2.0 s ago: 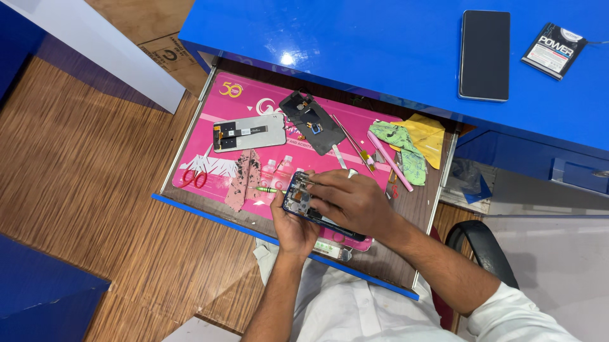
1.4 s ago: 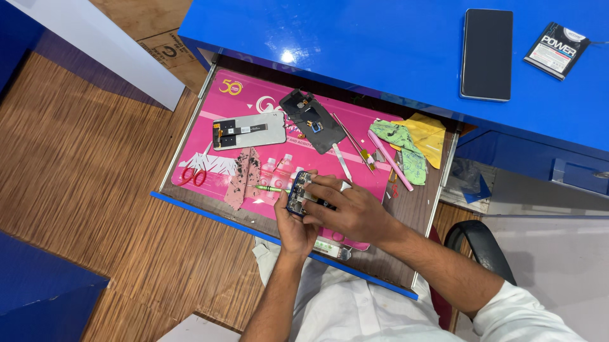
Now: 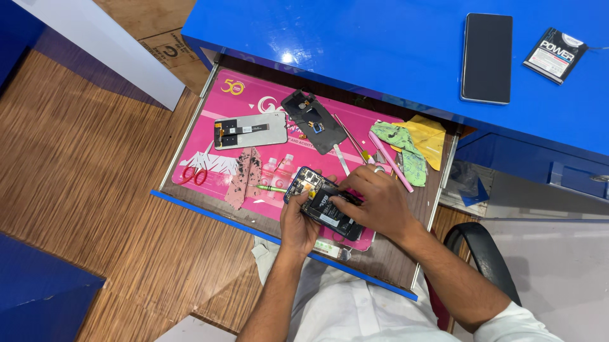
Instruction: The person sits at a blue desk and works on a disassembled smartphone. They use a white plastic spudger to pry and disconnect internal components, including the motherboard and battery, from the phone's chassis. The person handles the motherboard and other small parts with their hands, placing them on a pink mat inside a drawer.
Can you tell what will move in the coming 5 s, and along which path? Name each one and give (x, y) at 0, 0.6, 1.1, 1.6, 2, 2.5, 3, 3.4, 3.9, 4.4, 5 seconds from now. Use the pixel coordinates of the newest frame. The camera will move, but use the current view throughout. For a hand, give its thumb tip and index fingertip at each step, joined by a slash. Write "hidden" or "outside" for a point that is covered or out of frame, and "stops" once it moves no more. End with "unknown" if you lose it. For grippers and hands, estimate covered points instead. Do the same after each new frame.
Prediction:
opened smartphone with exposed motherboard and battery: (325, 203) (324, 200) (322, 199) (327, 199) (328, 201) (329, 202) (334, 204) (333, 205) (333, 206) (336, 205) (341, 207)
left hand: (305, 191)/(319, 173) (305, 190)/(318, 173) (305, 188)/(317, 172) (307, 189)/(319, 171) (311, 189)/(317, 172) (311, 189)/(319, 173) (321, 199)/(324, 185) (323, 201)/(325, 185) (325, 207)/(326, 184) (331, 204)/(330, 187) (341, 204)/(338, 189)
right hand: (335, 201)/(344, 190) (328, 220)/(328, 196) (321, 222)/(327, 203) (342, 206)/(337, 183) (340, 214)/(339, 205) (338, 181)/(338, 174) (336, 182)/(341, 180) (337, 184)/(344, 181) (338, 187)/(338, 177) (339, 185)/(338, 179) (345, 182)/(351, 179)

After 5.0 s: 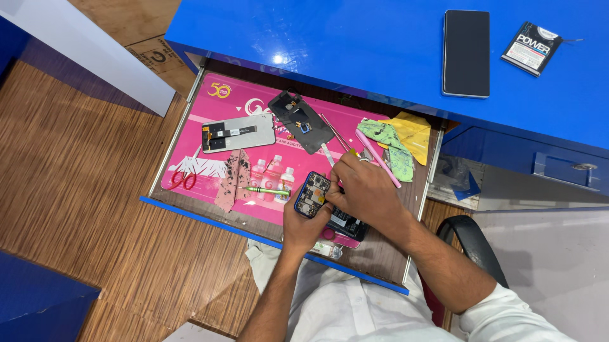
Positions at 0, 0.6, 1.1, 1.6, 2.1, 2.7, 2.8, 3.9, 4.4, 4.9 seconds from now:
left hand: (330, 204)/(327, 189) (323, 199)/(304, 171) (323, 199)/(306, 173) (324, 199)/(309, 173) (325, 201)/(309, 174) (324, 199)/(310, 174) (323, 199)/(310, 174) (316, 193)/(317, 183) (322, 196)/(316, 179) (322, 200)/(311, 178)
right hand: (333, 182)/(339, 178) (334, 187)/(339, 180) (333, 190)/(335, 180) (334, 185)/(340, 182) (336, 190)/(341, 183) (339, 189)/(341, 180) (340, 188)/(335, 178) (322, 181)/(321, 180) (323, 179)/(321, 178) (333, 190)/(327, 181)

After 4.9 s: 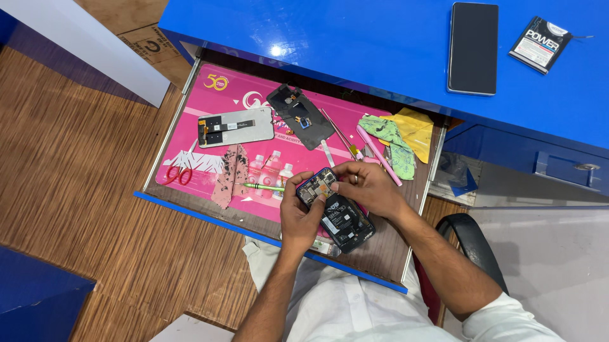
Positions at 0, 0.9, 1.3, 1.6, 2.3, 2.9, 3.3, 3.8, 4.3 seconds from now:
left hand: (323, 196)/(312, 174) (331, 204)/(318, 167) (329, 200)/(321, 169) (328, 200)/(321, 170) (330, 202)/(318, 168) (332, 207)/(319, 169) unknown
right hand: (335, 187)/(328, 177) (341, 178)/(337, 173) (342, 180)/(337, 175) (342, 181)/(336, 175) (348, 183)/(337, 170) (346, 190)/(335, 170) (344, 186)/(335, 170) (346, 183)/(336, 172) (341, 190)/(331, 179)

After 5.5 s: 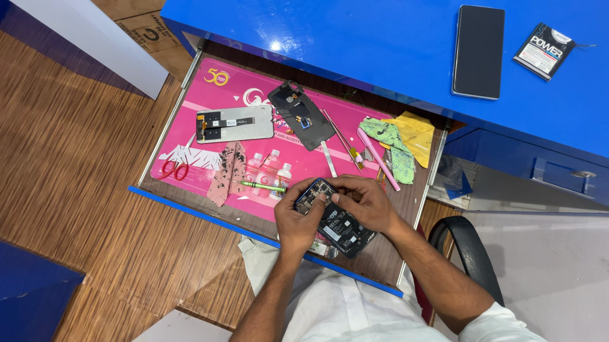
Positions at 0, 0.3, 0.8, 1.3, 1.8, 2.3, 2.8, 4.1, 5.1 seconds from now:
left hand: (322, 196)/(317, 181) (322, 195)/(317, 181) (323, 195)/(317, 181) (322, 195)/(317, 180) (321, 194)/(316, 178) (330, 209)/(315, 173) stops
right hand: (334, 198)/(324, 184) (333, 195)/(323, 184) (333, 197)/(322, 185) (332, 196)/(322, 184) (339, 218)/(325, 179) (337, 202)/(328, 180) (337, 196)/(330, 185) stops

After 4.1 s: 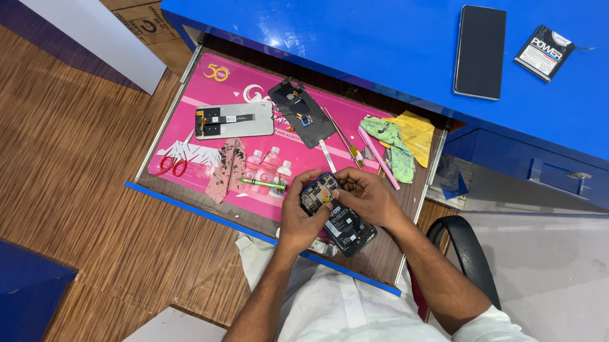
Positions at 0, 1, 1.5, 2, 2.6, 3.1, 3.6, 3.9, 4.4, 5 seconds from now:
right hand: (335, 195)/(329, 184) (332, 194)/(326, 183) (329, 193)/(325, 182) (331, 192)/(324, 184) (330, 192)/(326, 180) (345, 187)/(332, 178) (344, 187)/(332, 178) stops

